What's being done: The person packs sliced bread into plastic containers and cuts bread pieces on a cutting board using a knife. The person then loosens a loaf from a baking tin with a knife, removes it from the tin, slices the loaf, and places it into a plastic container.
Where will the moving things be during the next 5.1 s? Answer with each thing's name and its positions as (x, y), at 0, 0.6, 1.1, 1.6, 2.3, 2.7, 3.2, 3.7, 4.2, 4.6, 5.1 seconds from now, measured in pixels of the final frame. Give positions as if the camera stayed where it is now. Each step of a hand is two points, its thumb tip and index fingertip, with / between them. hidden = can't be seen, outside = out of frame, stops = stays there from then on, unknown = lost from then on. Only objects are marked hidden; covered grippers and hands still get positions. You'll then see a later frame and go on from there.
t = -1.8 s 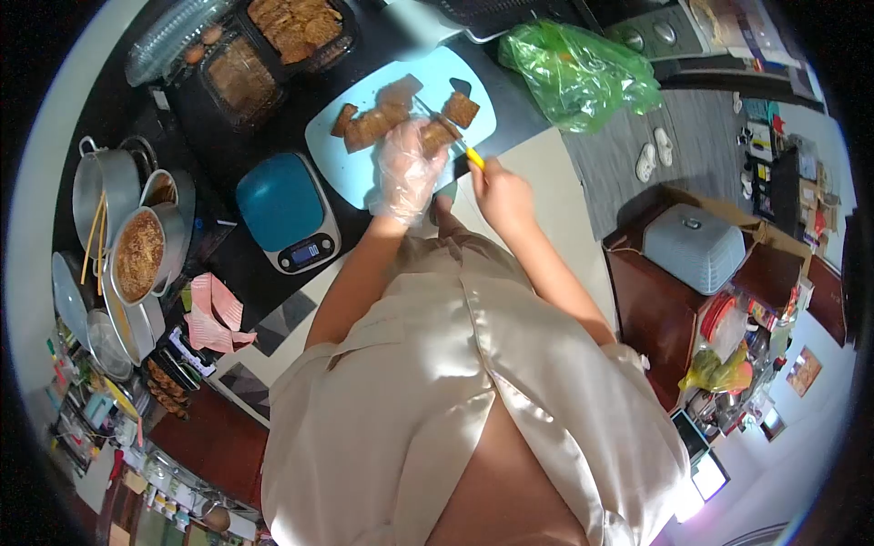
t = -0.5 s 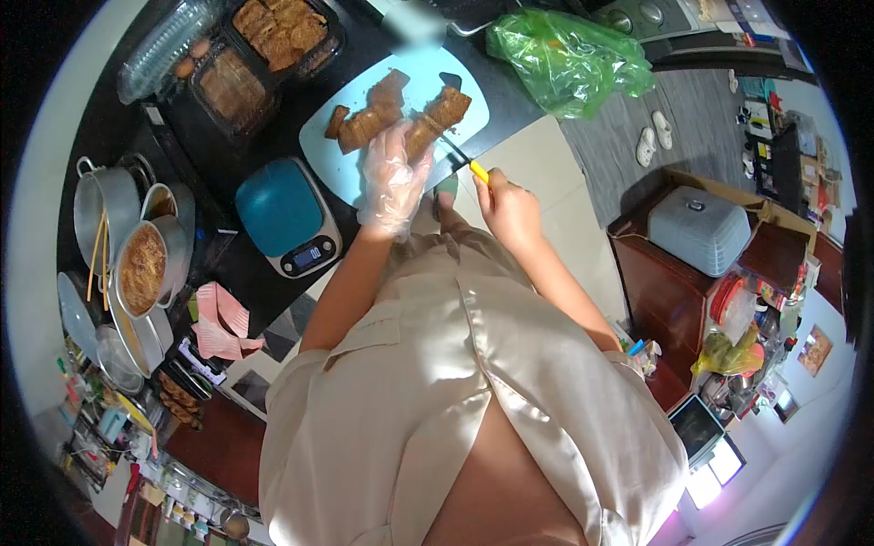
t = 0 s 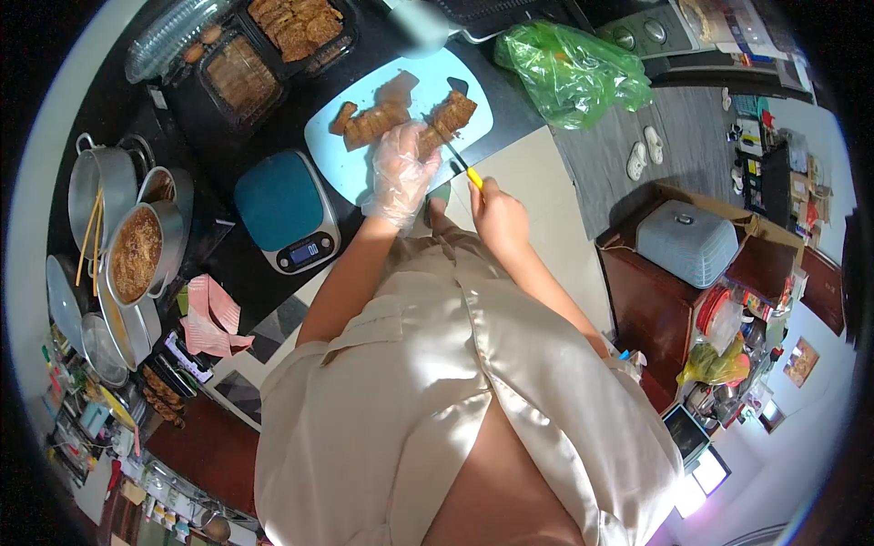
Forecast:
yellow-handled knife: (460, 160) (461, 165) (459, 170) (447, 162) (451, 166) (442, 173) (436, 171) (438, 175) (425, 176) (421, 172) (482, 137)
left hand: (436, 149)/(425, 126) (435, 151)/(417, 124) (428, 159)/(415, 135) (426, 158)/(418, 137) (423, 160)/(403, 135) (413, 165)/(400, 144) (413, 162)/(401, 144) (399, 174)/(385, 150) (397, 170)/(383, 154) (399, 170)/(384, 157) (365, 168)/(348, 154)
right hand: (467, 185)/(482, 194) (471, 189)/(482, 196) (473, 196)/(486, 205) (456, 185)/(469, 192) (466, 193)/(477, 202) (457, 200)/(472, 210) (445, 189)/(460, 194) (455, 203)/(469, 209) (437, 198)/(455, 203) (434, 192)/(449, 196) (488, 155)/(500, 156)

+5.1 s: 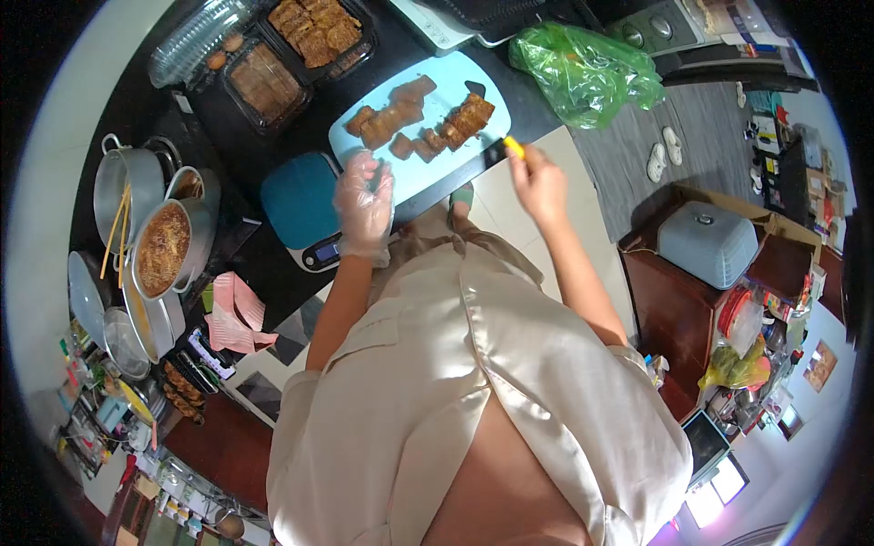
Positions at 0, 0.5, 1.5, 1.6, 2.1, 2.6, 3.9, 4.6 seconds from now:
yellow-handled knife: (500, 138) (478, 83) (487, 89) stops
black plastic container: hidden outside (600, 100) (587, 114) (563, 121) (515, 119) (564, 129) (539, 134)
brown bread piece: hidden hidden hidden hidden (440, 108) (455, 90) (574, 86) (541, 86)
brown bread piece: hidden hidden hidden hidden hidden hidden (479, 108) (502, 85)
left hand: (387, 169)/(371, 156) (411, 112)/(406, 107) (467, 130)/(452, 107) (476, 140)/(454, 117) (457, 124)/(446, 114) (447, 90)/(448, 71) (476, 124)/(450, 111) (502, 88)/(488, 76)
right hand: (506, 155)/(518, 156) (505, 79)/(509, 78) (607, 140)/(599, 139) (606, 150)/(601, 140) (582, 155)/(581, 134) (550, 127)/(532, 127) (597, 144)/(575, 143) (576, 139)/(552, 148)

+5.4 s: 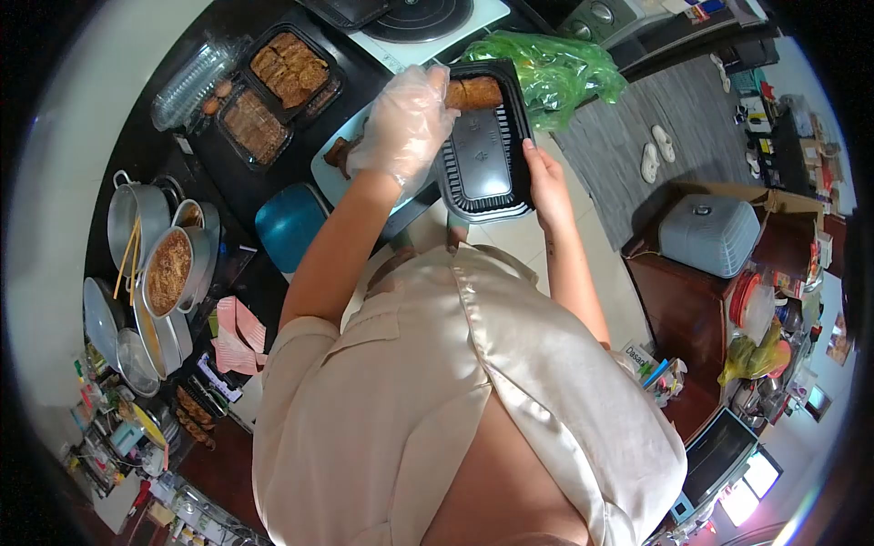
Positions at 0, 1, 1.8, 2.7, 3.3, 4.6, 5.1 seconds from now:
black plastic container: (483, 141) (495, 142) (516, 132) (502, 137) (486, 139) (470, 141) (487, 141)
brown bread piece: (482, 91) (496, 96) (524, 83) (508, 90) (486, 88) (467, 90) (491, 93)
brown bread piece: (456, 94) (468, 98) (492, 87) (478, 95) (458, 92) (435, 97) (461, 98)
brown bread piece: hidden (447, 94) (531, 103) (515, 110) (494, 108) hidden (496, 107)
brown bread piece: hidden hidden hidden hidden hidden (484, 131) (502, 127)
left hand: (451, 108)/(443, 78) (441, 98)/(426, 87) (417, 146)/(402, 151) (401, 118)/(400, 106) (445, 82)/(439, 72) (488, 135)/(481, 123) (372, 114)/(362, 101)
right hand: (525, 141)/(505, 151) (539, 140)/(520, 154) (560, 134)/(537, 141) (546, 138)/(525, 148) (529, 137)/(509, 148) (509, 136)/(492, 151) (532, 138)/(511, 148)

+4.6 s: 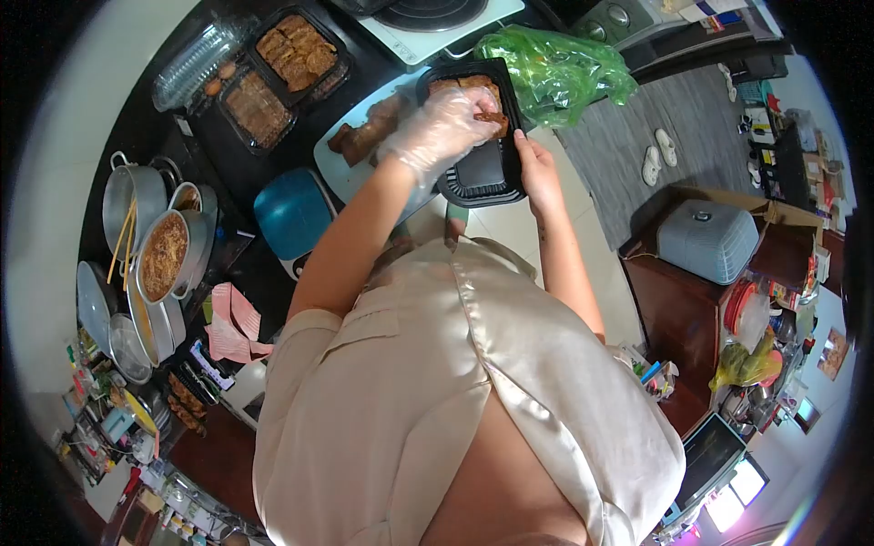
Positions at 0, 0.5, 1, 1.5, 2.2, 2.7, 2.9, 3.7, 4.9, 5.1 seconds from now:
black plastic container: (477, 134) (494, 134) (497, 138) (473, 134) (456, 140) (459, 138) (459, 140) (484, 134) (463, 136) (477, 135)
brown bread piece: (477, 82) (501, 87) (501, 89) (472, 85) (457, 89) (460, 89) (458, 88) (486, 86) (464, 89) (482, 88)
brown bread piece: (444, 87) (470, 89) (470, 93) (443, 94) (428, 96) (429, 96) (427, 95) (455, 89) (433, 92) (452, 91)
brown bread piece: hidden (505, 101) (506, 104) (480, 99) (464, 102) (466, 102) (465, 101) (492, 99) (472, 100) (487, 101)
brown bread piece: hidden (472, 111) (473, 115) (447, 115) hidden hidden hidden (459, 105) stops
brown bread piece: (493, 124) (510, 121) (512, 124) (488, 119) (470, 124) (474, 123) (471, 123) (497, 119) (476, 116) (491, 117)
brown bread piece: hidden hidden (350, 150) (343, 153) (439, 126) (441, 140) (444, 133) (465, 127) stops
left hand: (497, 128)/(490, 116) (379, 102)/(370, 88) (329, 139)/(317, 134) (340, 163)/(335, 146) (432, 133)/(423, 119) (437, 154)/(432, 123) (441, 148)/(435, 112) (367, 152)/(353, 140) (452, 128)/(447, 106) (356, 136)/(347, 132)
right hand: (517, 131)/(499, 145) (539, 134)/(518, 143) (540, 136)/(520, 145) (520, 128)/(501, 142) (498, 137)/(481, 149) (504, 135)/(484, 148) (502, 135)/(482, 148) (528, 132)/(508, 141) (504, 134)/(485, 148) (521, 132)/(501, 141)

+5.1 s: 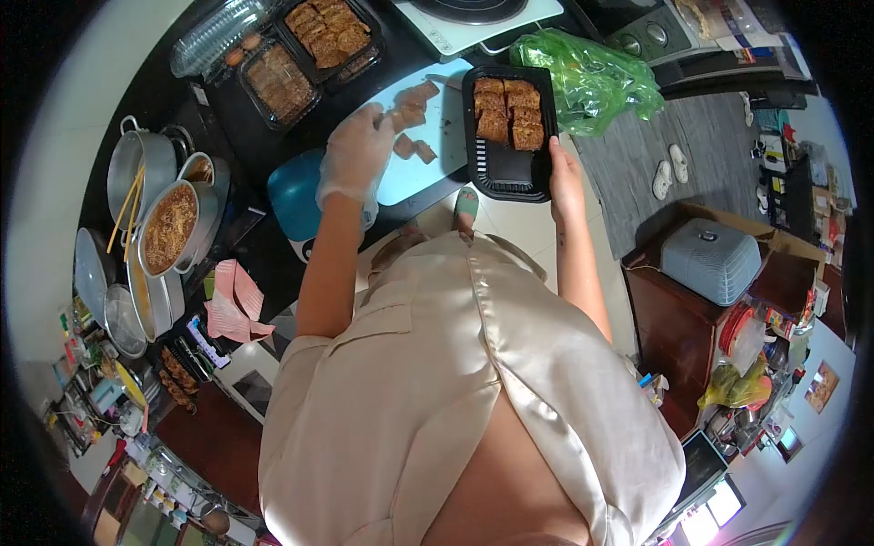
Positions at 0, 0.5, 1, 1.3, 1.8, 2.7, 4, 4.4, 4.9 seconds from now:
black plastic container: (509, 134) (505, 134) (492, 130) (496, 131) (517, 131) (504, 133) (500, 135) (486, 133) (509, 136)
brown bread piece: (520, 87) (515, 86) (502, 83) (507, 84) (528, 84) (516, 87) (510, 89) (496, 87) (522, 91)
brown bread piece: (489, 86) (483, 87) (471, 84) (476, 84) (498, 84) (485, 86) (478, 91) (464, 89) (491, 88)
brown bread piece: (523, 101) (519, 100) (506, 95) (511, 96) (532, 98) (519, 100) (512, 102) (497, 101) (524, 103)
brown bread piece: (490, 102) (484, 103) (471, 102) (476, 100) (497, 99) (485, 101) (479, 106) (464, 104) (490, 103)
brown bread piece: (526, 117) (521, 116) (509, 112) (514, 113) (533, 115) (521, 117) (515, 117) (519, 117) (524, 118)
brown bread piece: hidden (382, 132) (487, 132) (488, 137) (501, 137) (488, 132) (483, 136) (487, 135) (492, 135)
brown bread piece: hidden hidden (379, 128) (379, 128) (378, 127) (489, 154) (485, 158) (488, 157) (492, 156)
brown bread piece: hidden hidden hidden hidden hidden hidden hidden (513, 143) (528, 152)
left hand: (388, 120)/(378, 115) (381, 139)/(375, 128) (481, 140)/(473, 132) (483, 154)/(475, 149) (383, 128)/(372, 133) (449, 126)/(432, 117) (435, 123)/(436, 112) (512, 148)/(510, 129) (402, 121)/(395, 117)
right hand: (554, 137)/(532, 143) (551, 136)/(528, 143) (542, 132)/(518, 141) (543, 134)/(522, 142) (560, 137)/(540, 143) (548, 136)/(527, 141) (545, 137)/(523, 146) (531, 135)/(508, 143) (552, 143)/(530, 146)

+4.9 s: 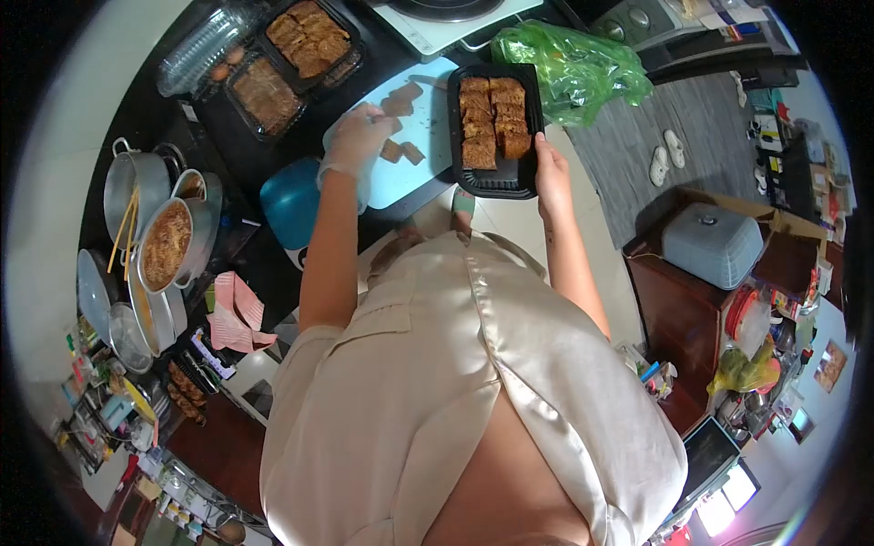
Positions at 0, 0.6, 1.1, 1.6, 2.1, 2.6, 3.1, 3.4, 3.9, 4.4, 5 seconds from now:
black plastic container: (496, 131) (490, 132) (478, 130) (493, 134) (497, 132) (483, 128) (495, 129) (492, 129) (479, 126) (491, 123) (466, 126)
brown bread piece: (505, 85) (500, 86) (486, 83) (503, 88) (510, 89) (493, 82) (506, 86) (504, 85) (488, 80) (502, 80) (472, 77)
brown bread piece: (474, 85) (470, 87) (455, 86) (473, 88) (480, 89) (461, 84) (476, 86) (474, 86) (457, 82) (472, 81) (442, 83)
brown bread piece: (508, 97) (503, 99) (490, 96) (506, 100) (511, 102) (495, 94) (509, 97) (506, 97) (491, 91) (503, 91) (475, 89)
brown bread piece: (474, 100) (470, 103) (456, 101) (473, 104) (479, 104) (461, 100) (476, 101) (473, 101) (458, 97) (472, 94) (443, 98)
brown bread piece: (509, 112) (505, 115) (492, 111) (508, 114) (512, 115) (496, 108) (509, 111) (507, 110) (493, 105) (505, 103) (480, 103)
brown bread piece: (511, 127) (507, 130) (496, 125) (509, 128) (513, 129) (498, 123) (510, 123) (508, 124) (495, 119) (506, 117) hidden
brown bread piece: (516, 146) (512, 148) (512, 146) (512, 144) (516, 146) (515, 143) (514, 139) (512, 141) (499, 134) (510, 132) hidden
brown bread piece: (391, 126) (375, 130) (507, 166) (516, 165) (518, 168) (517, 162) (516, 156) (514, 157) (503, 150) (512, 149) hidden
brown bread piece: (408, 91) (408, 91) (408, 91) (409, 86) (410, 81) (507, 171) (510, 173) (506, 175) (498, 169) (505, 166) hidden
brown bread piece: (397, 106) (397, 106) (397, 106) (397, 106) (397, 106) (397, 106) (400, 108) (403, 96) (470, 163) (476, 164) (465, 175)
brown bread piece: hidden (399, 123) (399, 123) (399, 123) (399, 123) (399, 123) (399, 123) (399, 123) (399, 123) (436, 129) (481, 139)
left hand: (388, 124)/(381, 121) (378, 122)/(375, 125) (504, 168)/(506, 157) (408, 84)/(398, 84) (420, 85)/(410, 74) (514, 178)/(516, 169) (402, 100)/(397, 91) (416, 107)/(409, 97) (469, 175)/(466, 155) (400, 121)/(388, 112) (488, 145)/(481, 133)
right hand: (539, 135)/(518, 140) (535, 135)/(515, 141) (525, 131)/(503, 144) (537, 137)/(517, 143) (539, 140)/(519, 145) (525, 134)/(504, 142) (537, 134)/(518, 137) (538, 135)/(516, 140) (522, 127)/(501, 134) (532, 127)/(514, 133) (514, 123)/(492, 132)

